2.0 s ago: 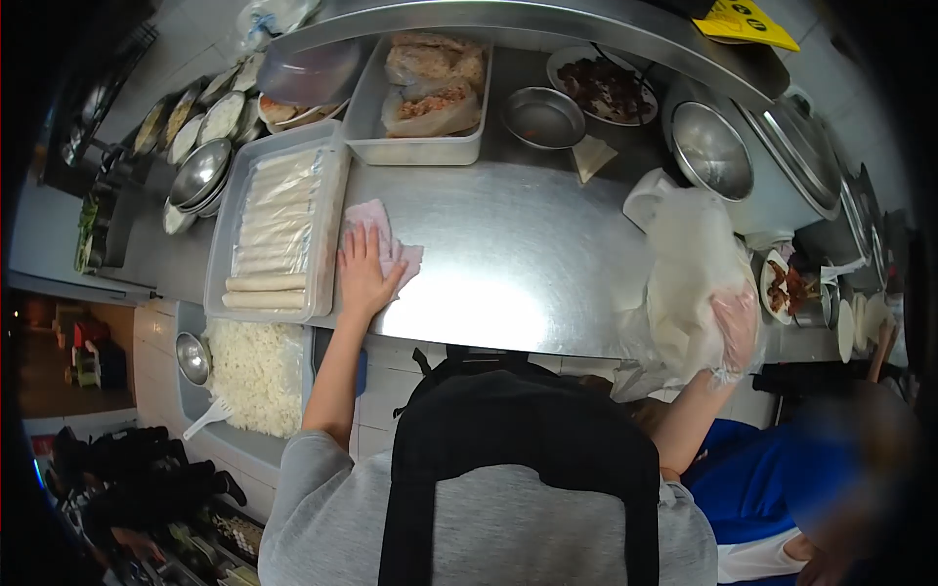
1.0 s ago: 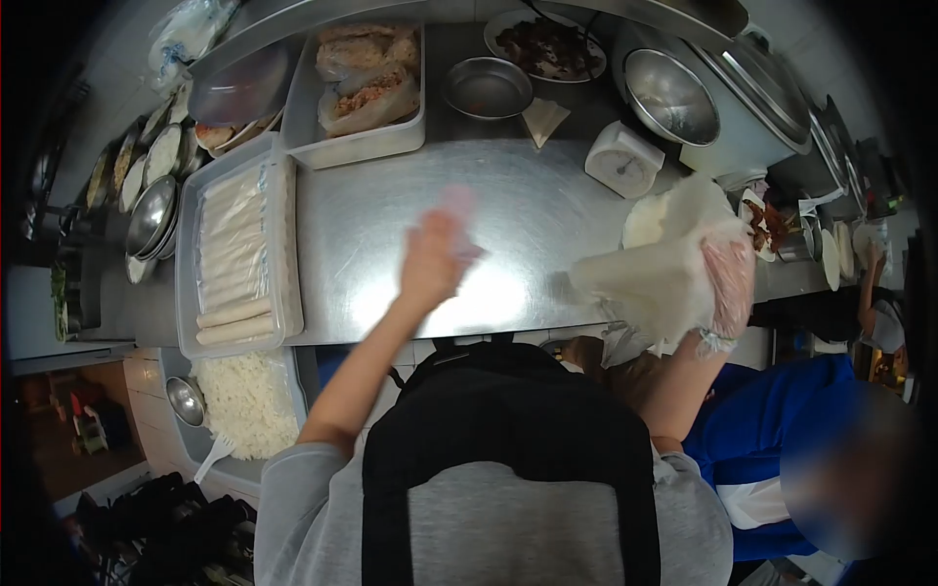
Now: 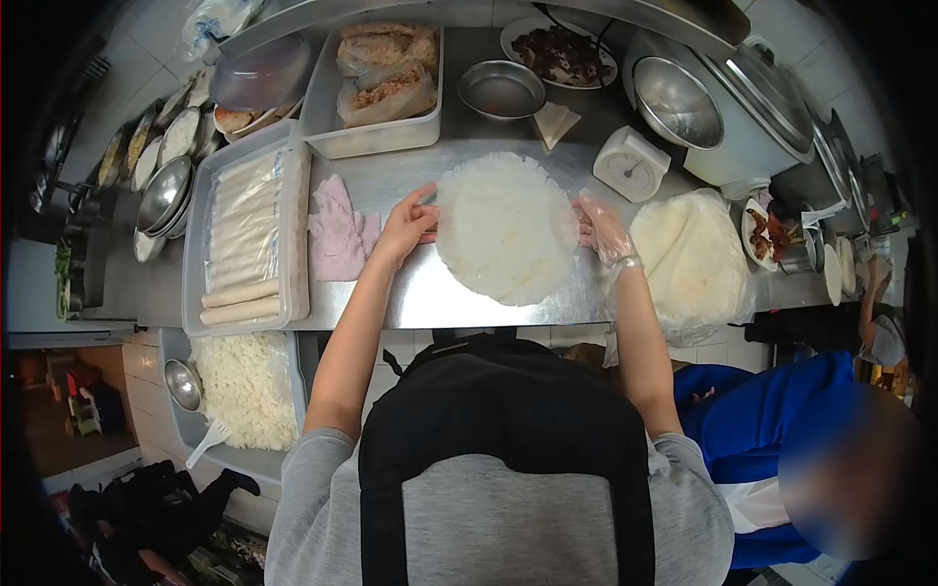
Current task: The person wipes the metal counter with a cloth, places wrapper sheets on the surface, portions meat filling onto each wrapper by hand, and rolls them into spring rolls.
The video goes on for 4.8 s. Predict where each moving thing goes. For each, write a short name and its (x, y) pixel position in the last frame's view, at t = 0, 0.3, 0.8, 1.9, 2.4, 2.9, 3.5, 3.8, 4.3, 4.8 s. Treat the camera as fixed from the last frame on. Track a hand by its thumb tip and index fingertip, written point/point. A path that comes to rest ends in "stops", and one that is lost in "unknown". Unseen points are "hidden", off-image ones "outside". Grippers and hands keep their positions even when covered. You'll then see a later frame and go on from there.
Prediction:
thin round wrapper sheet: (506, 229) (505, 227) (500, 234) (564, 265) (550, 262) (517, 212) (469, 215) (469, 208) (460, 216) (459, 221)
left hand: (437, 208)/(438, 191) (441, 233)/(446, 223) (426, 233)/(420, 214) (575, 229)/(588, 196) (571, 198)/(580, 207) (519, 149)/(528, 141) (500, 208)/(508, 184) (523, 208)/(525, 188) (411, 273)/(410, 261) (384, 222)/(377, 205)
right hand: (578, 195)/(570, 202) (563, 198)/(568, 182) (565, 212)/(579, 205) (588, 231)/(593, 226) (616, 295)/(602, 263) (554, 268)/(551, 262) (507, 237)/(516, 213) (538, 243)/(543, 223) (530, 217)/(521, 204) (516, 161)/(521, 152)

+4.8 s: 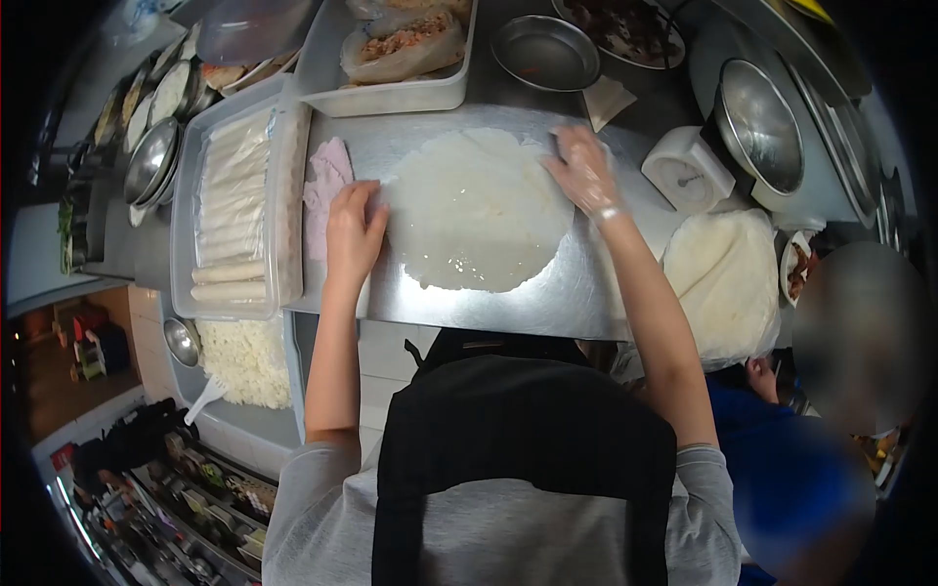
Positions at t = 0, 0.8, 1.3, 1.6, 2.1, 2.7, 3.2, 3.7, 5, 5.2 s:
thin round wrapper sheet: (476, 209) (512, 239) (520, 186) (521, 201) (516, 203) (511, 199) (501, 226) (521, 254) (514, 257) (516, 261)
left hand: (387, 205)/(381, 183) (450, 253)/(455, 219) (427, 163)/(417, 133) (484, 238)/(492, 220) (518, 255)/(530, 239) (517, 255)/(524, 237) (522, 310)/(530, 277) (491, 210)/(493, 193) (512, 187)/(514, 181) (533, 230)/(541, 213)
right hand: (555, 143)/(562, 133) (586, 249)/(597, 232) (604, 196)/(610, 173) (578, 211)/(598, 188) (584, 227)/(599, 202) (581, 227)/(594, 203) (579, 234)/(591, 208) (579, 267)/(594, 243) (586, 272)/(604, 249) (588, 270)/(607, 247)

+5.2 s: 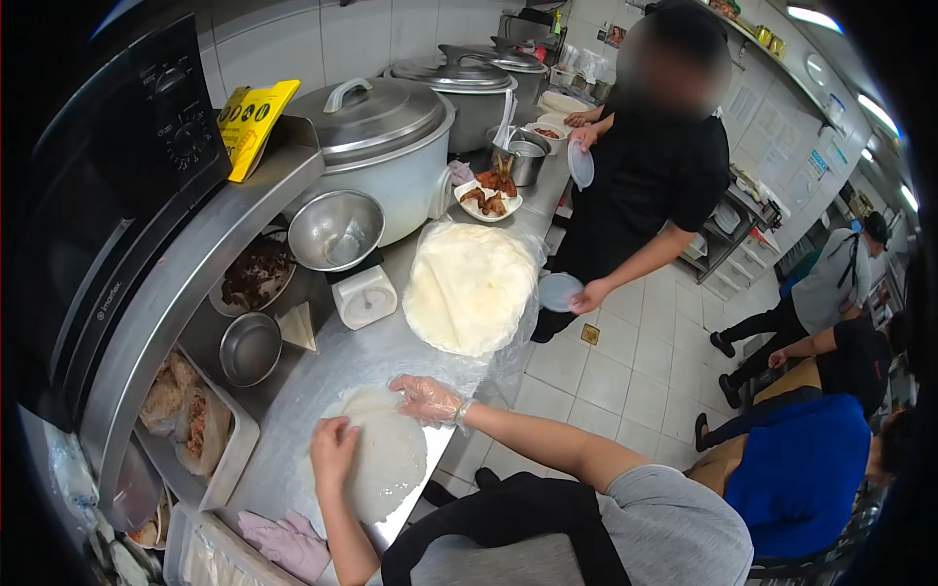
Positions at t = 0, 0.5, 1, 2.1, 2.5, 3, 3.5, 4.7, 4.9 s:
thin round wrapper sheet: (377, 453) (373, 451) (415, 415) (415, 415) (415, 415) (415, 415) (415, 415) (415, 415) (360, 454)
left hand: (358, 432)/(349, 421) (347, 416)/(324, 389) (416, 453)/(396, 430) (575, 423)/(575, 400) (565, 450)/(563, 431) (630, 452)/(634, 430) (450, 429)/(439, 397) (438, 493)/(411, 477) (391, 525)/(365, 517)
right hand: (400, 406)/(391, 384) (398, 407)/(392, 386) (484, 416)/(487, 418) (647, 467)/(647, 475) (797, 430)/(794, 408) (681, 398)/(679, 395) (581, 316)/(579, 321) (356, 374)/(344, 367) (343, 394)/(335, 392)

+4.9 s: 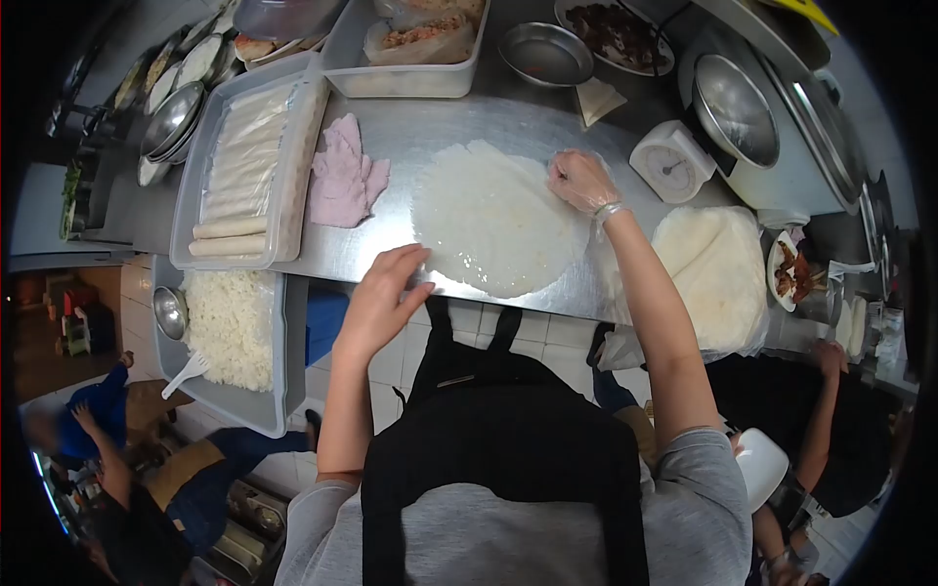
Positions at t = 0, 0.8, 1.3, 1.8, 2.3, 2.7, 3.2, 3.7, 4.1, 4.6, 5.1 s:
thin round wrapper sheet: (498, 217) (511, 160) (497, 196) stops
portion of meat filling: hidden hidden hidden hidden hidden hidden hidden hidden (422, 36) (425, 11) (691, 51)
left hand: (431, 285)/(429, 250) (433, 128)/(442, 96) (420, 211)/(411, 175) (432, 232)/(437, 209) (365, 170)/(367, 142) (361, 206)/(363, 186) (355, 198)/(358, 188) (353, 197)/(357, 189) (354, 197)/(358, 189) stops
right hand: (558, 174)/(555, 164) (610, 146)/(614, 136) (567, 210)/(585, 191) (575, 188)/(577, 181) (412, 42)/(422, 32) (385, 43)/(392, 25) (385, 47)/(393, 27) (424, 34)/(408, 26) (427, 37)/(419, 31) outside (713, 49)/(704, 31)

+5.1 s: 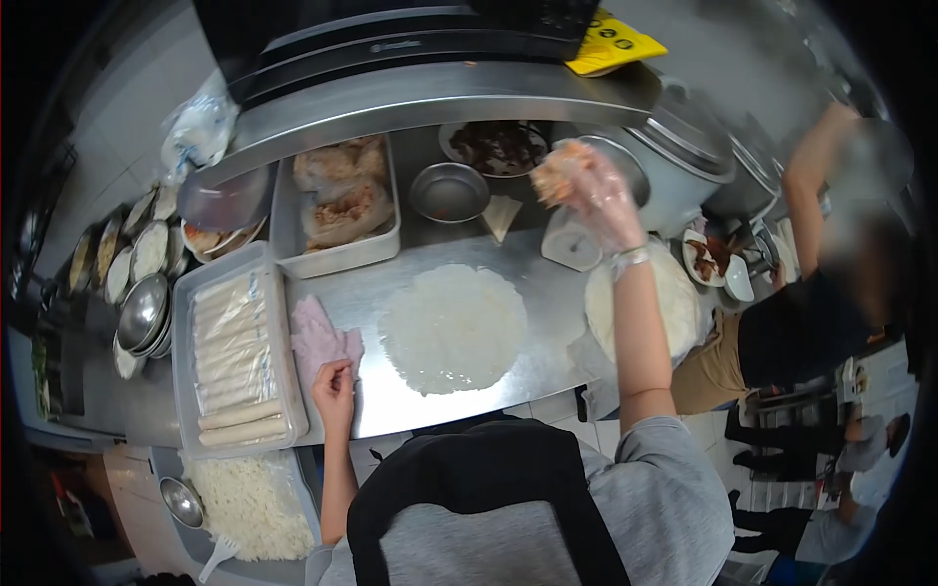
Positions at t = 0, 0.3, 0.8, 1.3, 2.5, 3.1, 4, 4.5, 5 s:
portion of meat filling: (558, 173) (593, 179) (607, 195) (607, 195) (607, 195) (607, 195) (607, 195) (607, 195) (596, 201)
left hand: (346, 365)/(349, 359) (350, 365)/(350, 360) (351, 365)/(348, 358) (349, 370)/(347, 359) (349, 370)/(346, 363) (351, 365)/(350, 359) (560, 174)/(549, 163) (573, 168)/(562, 162) (582, 194)/(577, 175)
right hand: (572, 162)/(562, 143) (589, 173)/(600, 165) (620, 159)/(618, 159) (564, 163)/(563, 168) (350, 173)/(349, 169) (614, 161)/(613, 150) (680, 193)/(676, 194) (640, 173)/(637, 173) (595, 191)/(602, 187)

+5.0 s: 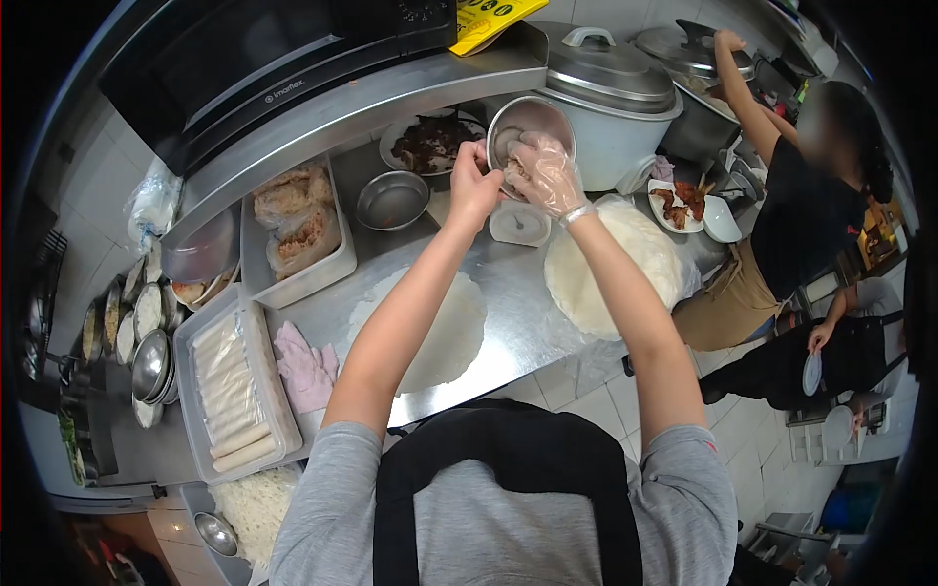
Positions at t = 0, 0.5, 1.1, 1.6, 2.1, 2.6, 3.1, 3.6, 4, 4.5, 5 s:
portion of meat filling: (522, 173) (538, 184) (550, 217) (417, 332) (419, 330) (417, 338) (419, 329) (409, 329) (407, 336) (405, 336) (396, 342)
left hand: (499, 170)/(488, 153) (511, 172)/(503, 153) (470, 151)/(459, 152) (399, 397)/(393, 379) unknown
right hand: (513, 163)/(520, 157) (518, 175)/(524, 169) (573, 191)/(538, 182) (400, 322)/(392, 296) (420, 351)/(403, 328) (410, 360)/(395, 347) (428, 348)/(403, 314) (411, 350)/(391, 323) (404, 356)/(386, 337) (425, 355)/(397, 333) (397, 344)/(391, 320)

